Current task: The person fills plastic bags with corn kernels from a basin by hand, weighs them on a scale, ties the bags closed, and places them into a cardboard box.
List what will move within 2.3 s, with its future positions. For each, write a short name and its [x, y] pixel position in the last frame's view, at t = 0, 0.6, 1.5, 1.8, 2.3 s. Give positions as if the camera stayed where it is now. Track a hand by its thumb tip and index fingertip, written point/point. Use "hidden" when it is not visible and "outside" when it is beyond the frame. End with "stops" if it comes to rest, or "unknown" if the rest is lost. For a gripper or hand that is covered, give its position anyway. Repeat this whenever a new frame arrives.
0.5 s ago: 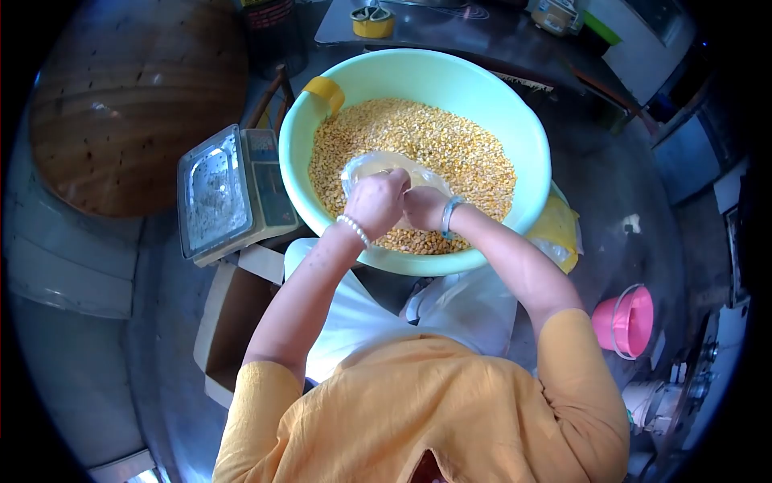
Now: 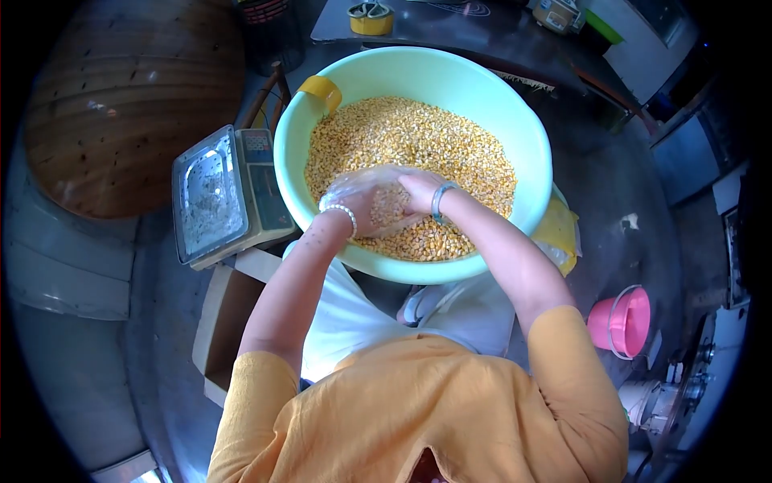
clear plastic bag: [376, 199] [381, 199] [390, 195] stops
left hand: [385, 225]/[380, 184] [345, 194]/[335, 184] [346, 180]/[335, 191] [341, 183]/[331, 187] [332, 185]/[331, 189]
right hand: [407, 208]/[396, 185] [399, 157]/[388, 160] [420, 178]/[425, 174] [435, 157]/[438, 163] [351, 185]/[356, 194]

